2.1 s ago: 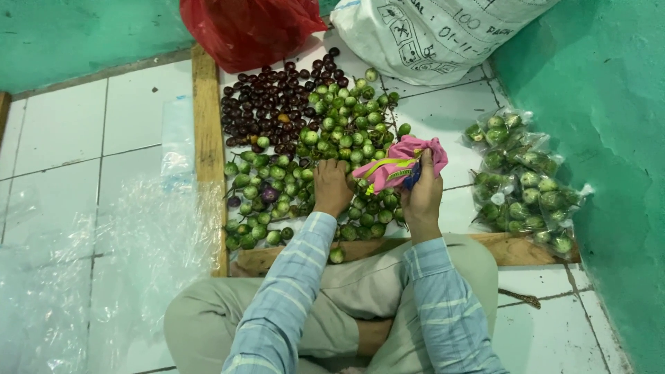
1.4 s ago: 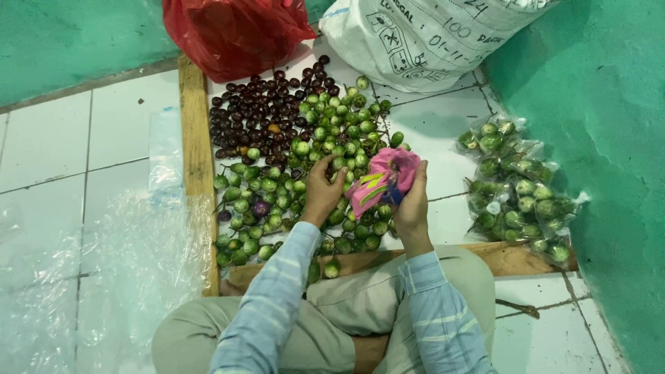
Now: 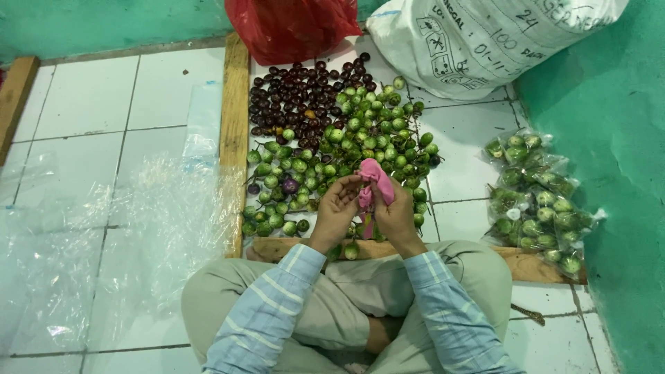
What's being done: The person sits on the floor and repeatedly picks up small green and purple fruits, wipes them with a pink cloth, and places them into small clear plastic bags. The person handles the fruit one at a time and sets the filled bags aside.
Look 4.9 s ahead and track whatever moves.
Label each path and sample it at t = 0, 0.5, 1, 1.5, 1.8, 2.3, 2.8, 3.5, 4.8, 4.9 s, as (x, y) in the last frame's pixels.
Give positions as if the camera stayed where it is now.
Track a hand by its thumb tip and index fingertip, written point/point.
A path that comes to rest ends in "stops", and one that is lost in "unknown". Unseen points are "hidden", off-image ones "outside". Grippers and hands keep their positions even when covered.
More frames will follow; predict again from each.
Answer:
pink cloth: (373, 187) (376, 186) (391, 187) (372, 189) (396, 183) (410, 175) (371, 195) (362, 201) (372, 233) (372, 233)
left hand: (363, 195)/(361, 177) (364, 199)/(366, 182) (355, 189)/(363, 185) (360, 193)/(365, 193) (366, 199)/(363, 184) (367, 204)/(365, 192) (359, 195)/(361, 191) (354, 188)/(352, 200) (323, 243)/(321, 249) (323, 244)/(323, 251)
right hand: (370, 183)/(364, 187) (364, 183)/(357, 191) (389, 170)/(376, 184) (370, 193)/(365, 189) (399, 165)/(390, 180) (402, 170)/(400, 167) (360, 194)/(359, 190) (354, 202)/(361, 203) (366, 253)/(374, 227) (363, 254)/(371, 226)

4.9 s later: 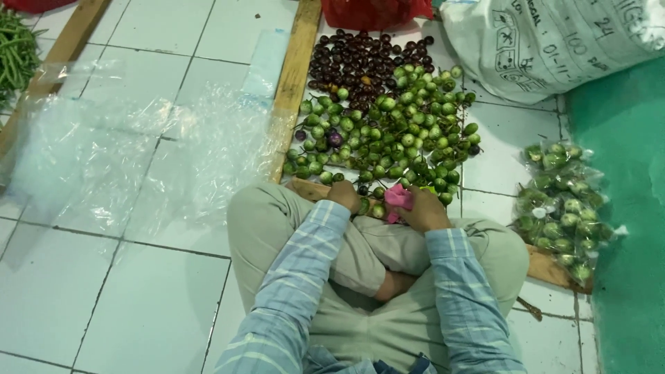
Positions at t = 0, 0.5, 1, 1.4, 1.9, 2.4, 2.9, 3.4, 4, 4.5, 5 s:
small clear plastic bag: hidden hidden (277, 122) (278, 121) (315, 88) (383, 140) (365, 151) (382, 168) (368, 143) (375, 151) (375, 143)
small pale green eggplant: (377, 210) (377, 210) (377, 210) (377, 210) (377, 210) (377, 210) (377, 210) (377, 210) (377, 210) (382, 201) (388, 189)
left hand: (353, 199)/(351, 205) (328, 176)/(328, 185) (267, 134)/(268, 138) (275, 141)/(272, 142) (300, 83)/(298, 72) (377, 148)/(384, 140) (368, 158)/(365, 165) (367, 163)/(370, 159) (356, 134)/(357, 134) (362, 142)/(363, 142) (364, 142)/(366, 132)
right hand: (393, 211)/(406, 190) (346, 183)/(349, 173) (281, 135)/(288, 129) (279, 132)/(296, 121) (331, 102)/(331, 99) (393, 145)/(389, 145) (382, 163)/(377, 162) (394, 166)/(397, 160) (376, 192)/(378, 191) (374, 215)/(378, 214) (387, 197)/(388, 166)

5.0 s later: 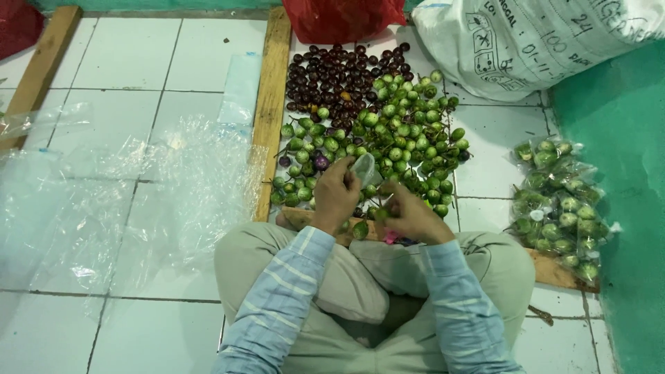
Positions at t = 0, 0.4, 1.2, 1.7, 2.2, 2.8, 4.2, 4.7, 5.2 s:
small clear plastic bag: (363, 170) (381, 180) (373, 185) (371, 180) (369, 183) (376, 184) (360, 185) (365, 190) (364, 195)
small pale green eggplant: (382, 215) (383, 181) hidden hidden hidden hidden hidden hidden hidden
small round green eggplant: (359, 230) (359, 230) (359, 230) (359, 231) (360, 226) (396, 177) hidden hidden hidden
left hand: (351, 171)/(352, 159) (371, 182)/(373, 178) (360, 172)/(366, 174) (354, 170)/(360, 171) (354, 172)/(359, 174) (360, 173)/(363, 174) (345, 175)/(349, 172) (353, 178)/(359, 178) (358, 178)/(363, 178)
right hand: (382, 224)/(379, 190) (376, 183)/(388, 170) (383, 183)/(381, 172) (360, 227)/(374, 224) (351, 238)/(367, 224) (383, 190)/(394, 167) (343, 236)/(337, 222) (373, 193)/(383, 174) (375, 188)/(365, 179)

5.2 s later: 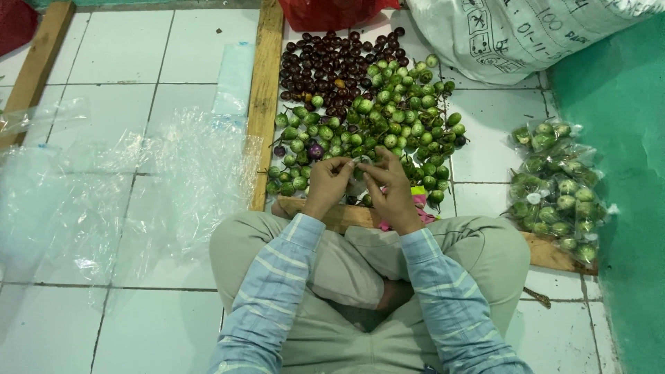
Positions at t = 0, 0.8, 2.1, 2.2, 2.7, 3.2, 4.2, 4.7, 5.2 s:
small clear plastic bag: (357, 180) (363, 184) (360, 185) (362, 186) (368, 172) (384, 175) (430, 181) (395, 200) (410, 197)
left hand: (351, 163)/(356, 162) (355, 181)/(367, 170) (343, 171)/(356, 162) (347, 174)/(359, 163) (388, 182)/(382, 183) (364, 187)/(372, 196) (412, 184)/(423, 180) (397, 190)/(410, 182) (399, 186)/(404, 180)
right hand: (367, 172)/(357, 162) (375, 174)/(366, 170) (347, 200)/(350, 175) (355, 190)/(356, 186) (371, 169)/(370, 167) (407, 160)/(407, 153) (414, 205)/(395, 211) (401, 187)/(398, 175) (402, 198)/(403, 176)

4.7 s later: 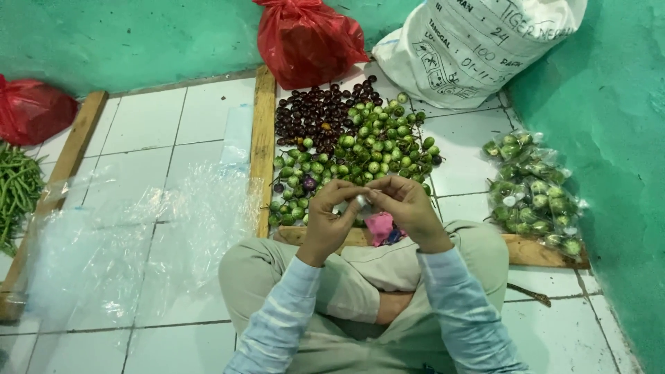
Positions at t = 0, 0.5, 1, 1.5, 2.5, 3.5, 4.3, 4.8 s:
pink cloth: (382, 229) (382, 229) (382, 229) (382, 229) (382, 229) (382, 229) (379, 214) (358, 204)
small clear plastic bag: (361, 205) (377, 203) (381, 199) (387, 201) (430, 180) (524, 214) (513, 209) (513, 209)
left hand: (361, 196)/(370, 188) (367, 196)/(370, 191) (374, 190)/(376, 195) (379, 187)/(382, 195) (412, 159)/(420, 160) (506, 204)/(506, 195) (339, 226)/(330, 224) (353, 211)/(355, 211)
right hand: (364, 193)/(361, 185) (370, 205)/(367, 186) (380, 197)/(385, 178) (405, 186)/(404, 176) (444, 177)/(448, 170) (516, 215)/(549, 216) (357, 230)/(385, 204) (357, 218)/(364, 194)

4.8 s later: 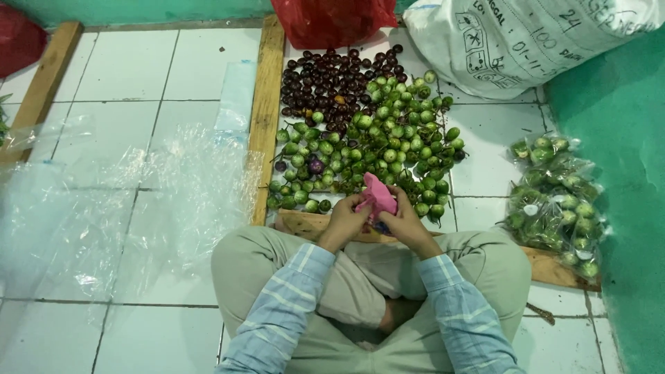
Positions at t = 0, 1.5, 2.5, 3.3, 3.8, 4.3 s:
pink cloth: (376, 198) (392, 171) (389, 161) (417, 155) (411, 155) (420, 154)
small dark green eggplant: hidden (316, 141) (368, 166) (392, 178) (385, 169) (382, 171)
left hand: (371, 207)/(372, 206) (332, 157)/(324, 140) (397, 170)/(388, 155) (410, 184)/(403, 159) (400, 178)/(401, 165) (400, 175)/(394, 161)
right hand: (378, 219)/(386, 189) (390, 171)/(400, 165) (394, 160)/(391, 141) (420, 144)/(410, 162) (417, 150)/(401, 144) (428, 153)/(413, 160)

